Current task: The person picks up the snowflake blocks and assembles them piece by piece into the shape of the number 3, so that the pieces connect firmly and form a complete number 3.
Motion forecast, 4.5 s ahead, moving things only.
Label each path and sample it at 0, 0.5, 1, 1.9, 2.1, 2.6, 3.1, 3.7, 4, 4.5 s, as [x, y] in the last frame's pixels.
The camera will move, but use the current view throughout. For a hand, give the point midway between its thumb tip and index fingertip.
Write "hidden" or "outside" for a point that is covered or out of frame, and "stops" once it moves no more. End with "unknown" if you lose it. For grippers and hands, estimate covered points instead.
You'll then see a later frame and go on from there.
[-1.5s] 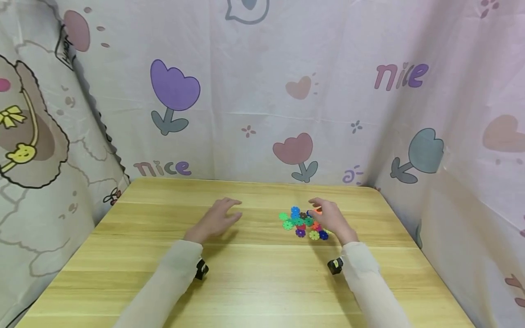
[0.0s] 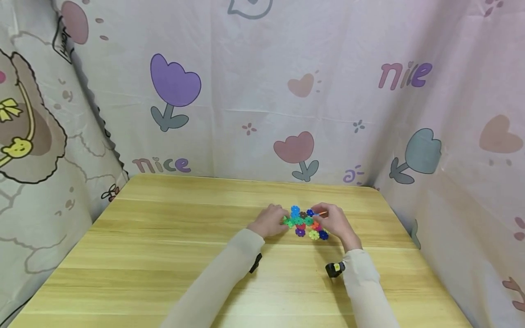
light green snowflake block: [288, 222] [285, 220] [274, 217] [246, 224] [243, 228] [247, 230] [252, 231] stops
yellow snowflake block: [313, 235] [313, 235] [313, 235] [313, 235] [313, 235] [312, 235] [314, 234] [308, 235] [298, 230] [284, 228]
left hand: [285, 226] [284, 226] [274, 221] [240, 223] [239, 227] [241, 231] [246, 230] stops
right hand: [309, 215] [310, 217] [309, 227] [309, 236] [308, 238] [308, 237] [309, 238] [303, 235] [294, 230] [278, 227]

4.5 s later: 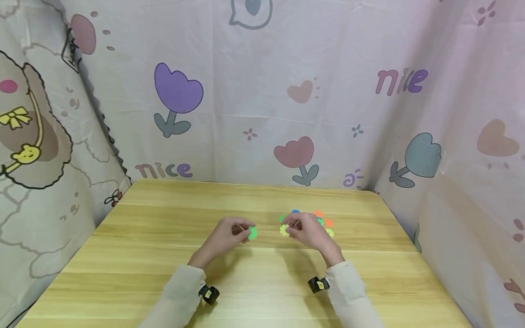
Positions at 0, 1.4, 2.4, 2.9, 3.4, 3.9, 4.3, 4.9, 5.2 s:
yellow snowflake block: [285, 231] [267, 235] [264, 233] [266, 231] [267, 230] [265, 233] [263, 233] stops
left hand: [247, 232] [254, 235] [252, 233] [254, 232] [258, 233] [260, 236] [257, 236] stops
right hand: [278, 230] [262, 239] [259, 239] [264, 235] [265, 233] [263, 236] [265, 233] [300, 226] [308, 229]

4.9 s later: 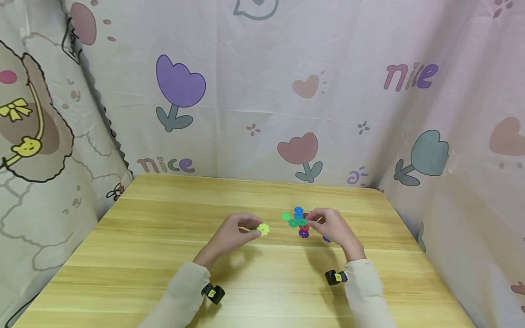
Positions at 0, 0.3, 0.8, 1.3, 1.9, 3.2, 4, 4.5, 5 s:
light green snowflake block: [255, 230] [255, 230] [256, 231] hidden hidden [272, 274] [274, 260] [269, 247] [267, 238]
yellow snowflake block: [263, 229] [264, 229] [264, 231] [264, 232] [264, 231] hidden [266, 260] [260, 244] [256, 235]
dark blue snowflake block: [326, 240] [326, 240] [326, 240] [327, 238] [327, 237] [328, 237] [327, 237] [318, 224] [300, 226]
left hand: [257, 231] [257, 231] [258, 232] [258, 231] [258, 231] [269, 267] [268, 263] [261, 251] [260, 242]
right hand: [303, 224] [311, 227] [320, 232] [324, 236] [324, 240] [323, 241] [322, 241] [312, 228] [294, 227]

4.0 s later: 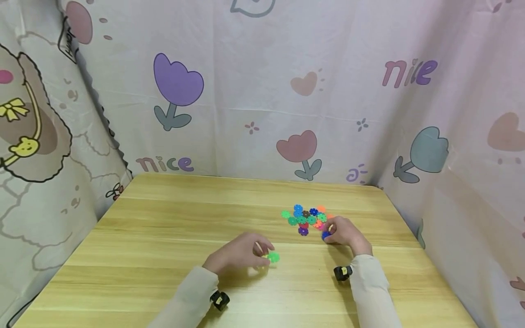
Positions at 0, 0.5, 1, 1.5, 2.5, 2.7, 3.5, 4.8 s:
light green snowflake block: [273, 258] [268, 245] [266, 236] [268, 231] [268, 229] [267, 229] [264, 227] [258, 229]
yellow snowflake block: [265, 258] [259, 242] [255, 233] [256, 229] [257, 229] [257, 229] [254, 226] [249, 230]
dark blue snowflake block: [326, 235] [317, 222] [298, 224] [282, 228] [277, 228] [275, 227] [272, 225] [266, 227]
left hand: [267, 261] [260, 249] [259, 240] [259, 235] [259, 233] [259, 233] stops
right hand: [321, 239] [311, 226] [293, 225] [277, 228] [270, 229] [269, 228] [270, 226] [297, 225]

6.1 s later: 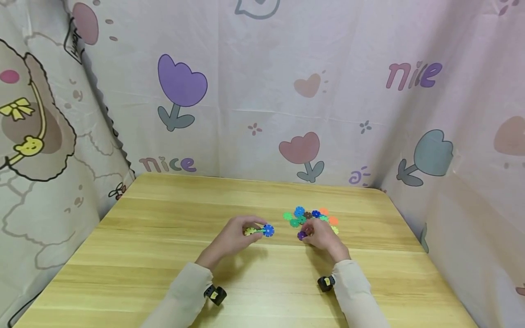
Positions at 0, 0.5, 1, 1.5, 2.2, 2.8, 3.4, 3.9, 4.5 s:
light green snowflake block: [260, 231] [261, 231] [258, 226] [260, 225] [259, 227] [259, 227] [263, 234] [260, 241] [256, 239]
yellow snowflake block: [250, 231] [251, 232] [249, 228] [251, 229] [250, 231] [251, 230] [258, 241] [255, 250] [252, 247]
purple snowflake block: [302, 235] [300, 236] [290, 228] [279, 224] [277, 226] [275, 224] [277, 223] [272, 228] [270, 226]
right hand: [299, 240] [297, 238] [285, 232] [273, 229] [270, 231] [269, 229] [271, 228] [282, 227] [327, 228]

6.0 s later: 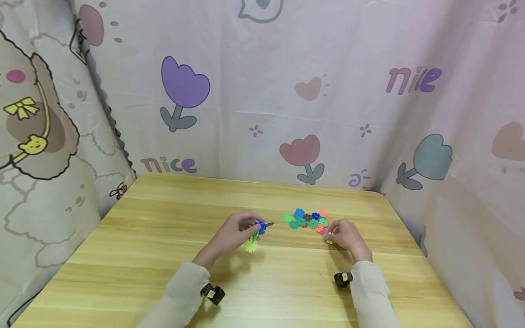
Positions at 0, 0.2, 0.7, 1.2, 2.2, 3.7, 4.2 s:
light green snowflake block: [255, 237] [254, 236] [256, 239] [257, 240] [259, 242] [260, 242] [261, 248]
yellow snowflake block: [250, 245] [250, 244] [251, 247] [252, 248] [254, 251] [256, 252] [258, 256]
dark blue snowflake block: [261, 228] [259, 226] [262, 229] [263, 231] [266, 234] [267, 233] [265, 240]
yellow snowflake block: [330, 240] [327, 235] [312, 229] [298, 225] [284, 228] stops
right hand: [323, 238] [318, 234] [305, 227] [293, 224] [277, 228] stops

